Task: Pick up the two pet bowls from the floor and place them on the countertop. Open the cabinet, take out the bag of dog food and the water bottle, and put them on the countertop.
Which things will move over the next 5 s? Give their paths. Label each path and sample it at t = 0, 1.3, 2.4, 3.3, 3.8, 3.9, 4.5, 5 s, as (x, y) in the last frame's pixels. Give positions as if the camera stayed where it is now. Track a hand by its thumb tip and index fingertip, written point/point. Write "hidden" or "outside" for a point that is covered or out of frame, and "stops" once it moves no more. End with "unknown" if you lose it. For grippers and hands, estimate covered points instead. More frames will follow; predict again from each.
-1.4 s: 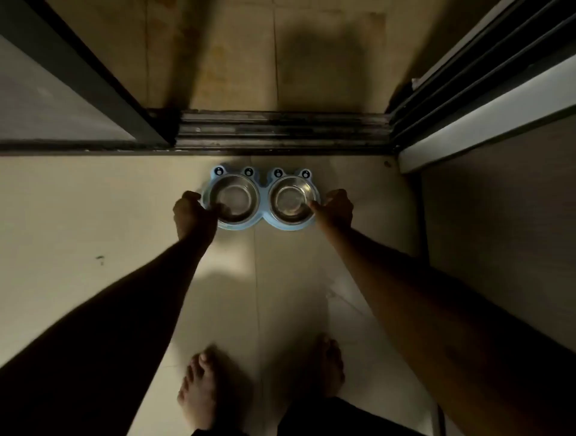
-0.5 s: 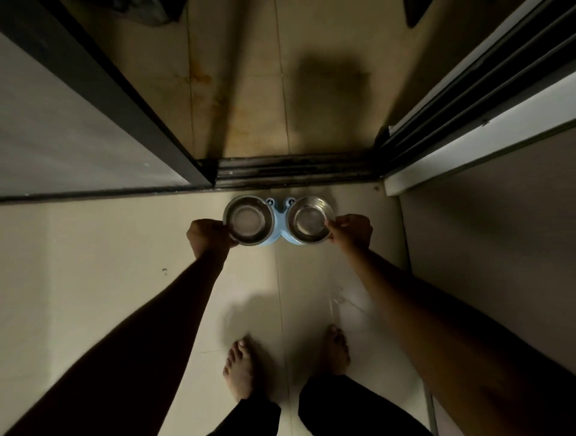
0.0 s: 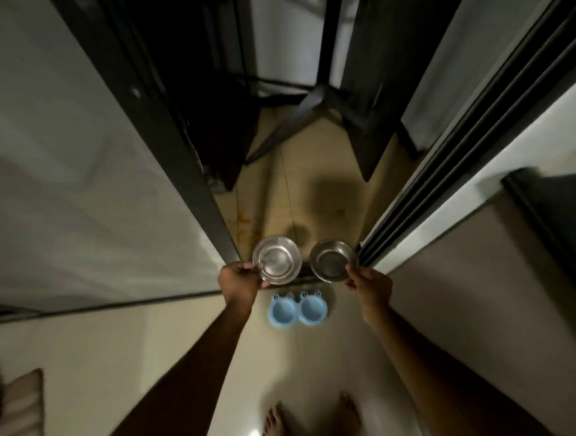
steel pet bowl: (276, 260) outside outside outside stops
steel pet bowl: (333, 261) outside outside outside stops
left hand: (262, 272)/(257, 272) outside outside outside unknown
right hand: (346, 266)/(345, 279) outside outside outside unknown

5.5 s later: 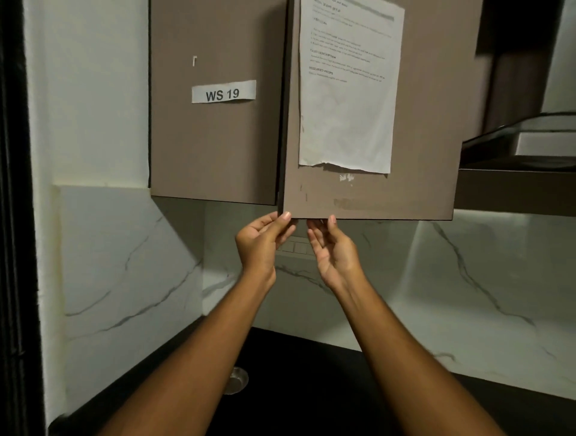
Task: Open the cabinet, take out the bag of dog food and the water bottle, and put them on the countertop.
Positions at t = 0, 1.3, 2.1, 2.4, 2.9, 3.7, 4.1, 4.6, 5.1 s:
brown cabinet door with paper sheet: (378, 90) (496, 74) (543, 103) stops
red and black dog food bag: hidden (328, 151) (328, 151) (328, 151) (328, 151) (326, 149) (323, 138) (318, 160) (311, 265)
left hand: (288, 217)/(280, 216) (531, 270)/(526, 262) (342, 231)/(335, 211) (329, 215)/(323, 198) (317, 176)/(310, 163) (326, 172)/(305, 167) (322, 171)/(310, 170) (318, 205)/(303, 197) (302, 315)/(289, 287)
right hand: (327, 218)/(317, 218) outside/(541, 259) (368, 222)/(368, 216) (350, 197)/(352, 192) (338, 169)/(346, 161) (329, 165)/(340, 161) (329, 159)/(347, 153) (324, 189)/(343, 177) (313, 304)/(332, 282)

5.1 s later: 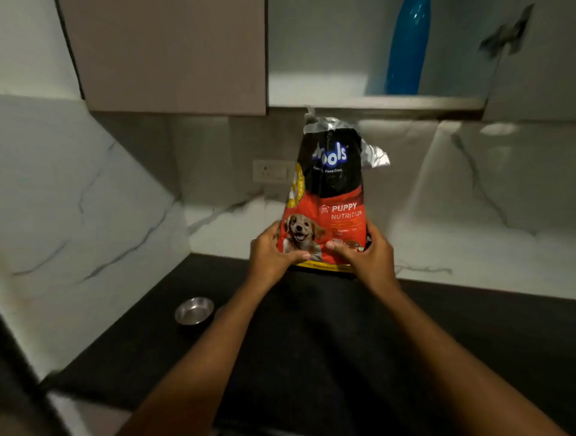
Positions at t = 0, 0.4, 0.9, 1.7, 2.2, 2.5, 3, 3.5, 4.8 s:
red and black dog food bag: (327, 198) (298, 278) (295, 298) (291, 305) stops
blue water bottle: (409, 43) (409, 43) (409, 43) (409, 43) (409, 43) (409, 43) (406, 47) (425, 20) (362, 286)
left hand: (311, 258)/(292, 226) (282, 326)/(272, 297) (274, 339)/(265, 312) (303, 214)/(296, 193) (382, 60)/(381, 47) (392, 88)/(388, 74) (391, 89)/(378, 84) (410, 63)/(399, 23) (361, 318)/(352, 281)
right hand: (327, 245)/(347, 216) (296, 317)/(317, 290) (292, 337)/(309, 314) (332, 219)/(346, 200) (391, 60)/(394, 44) (395, 67)/(405, 58) (384, 71)/(413, 66) (404, 49)/(428, 41) (350, 317)/(368, 294)

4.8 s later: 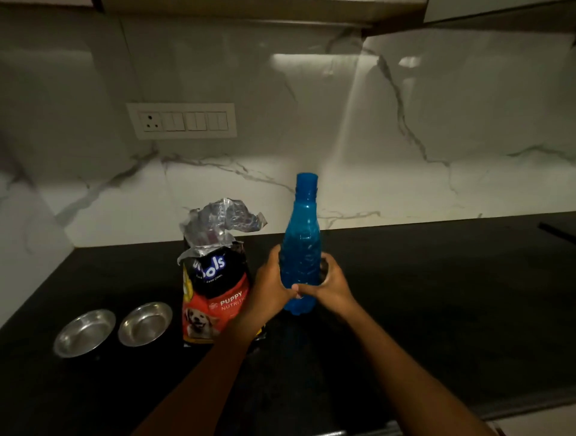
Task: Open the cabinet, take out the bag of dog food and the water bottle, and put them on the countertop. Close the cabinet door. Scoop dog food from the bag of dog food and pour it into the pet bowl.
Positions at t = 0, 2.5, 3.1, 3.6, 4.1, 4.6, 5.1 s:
brown cabinet door with paper sheet: (486, 7) hidden hidden outside outside stops
blue water bottle: (301, 247) (295, 284) stops

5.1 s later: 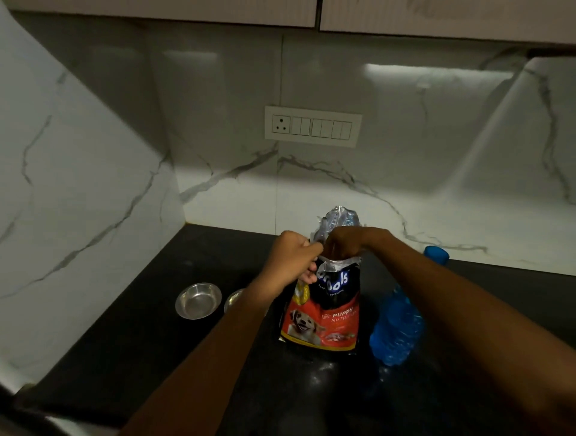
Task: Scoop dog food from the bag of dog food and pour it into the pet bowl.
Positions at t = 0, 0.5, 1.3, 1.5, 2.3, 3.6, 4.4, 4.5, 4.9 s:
red and black dog food bag: (326, 292) (330, 308) (329, 312) (327, 314) (329, 312) (330, 306) (305, 290) stops
orange plastic scoop bowl: hidden (328, 287) (328, 287) (322, 289) (318, 280) (352, 248) (276, 214) (257, 222) (218, 244)
left hand: (316, 249)/(315, 263) (300, 294)/(301, 304) (295, 305)/(295, 320) (296, 298)/(295, 314) (300, 286)/(298, 304) (308, 262)/(307, 281) (199, 270)/(201, 280) (189, 271)/(192, 282) (174, 271)/(178, 275)
right hand: (337, 260)/(329, 257) (324, 277)/(321, 265) (327, 276)/(327, 266) (322, 281)/(315, 268) (314, 280)/(303, 269) (377, 245)/(368, 250) (299, 221)/(286, 225) (279, 225)/(268, 227) (238, 249)/(229, 247)

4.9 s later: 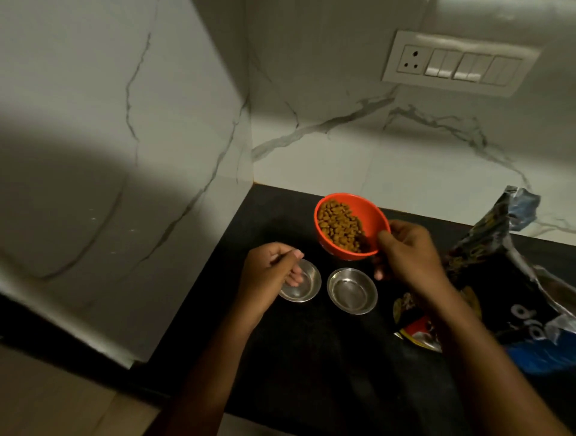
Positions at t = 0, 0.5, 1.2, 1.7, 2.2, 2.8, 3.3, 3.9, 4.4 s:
orange plastic scoop bowl: (351, 226) (320, 263) (301, 267) (298, 267) (302, 264) (302, 255) (299, 257) stops
left hand: (294, 254)/(299, 260) (279, 283)/(272, 282) (275, 286)/(275, 283) (275, 287)/(277, 284) stops
right hand: (381, 234)/(367, 231) (341, 265)/(338, 257) (312, 261)/(313, 237) (311, 260)/(305, 233) (315, 260)/(307, 233) (317, 257)/(308, 230) (314, 261)/(305, 232) (311, 264)/(304, 231) (320, 264)/(298, 238)

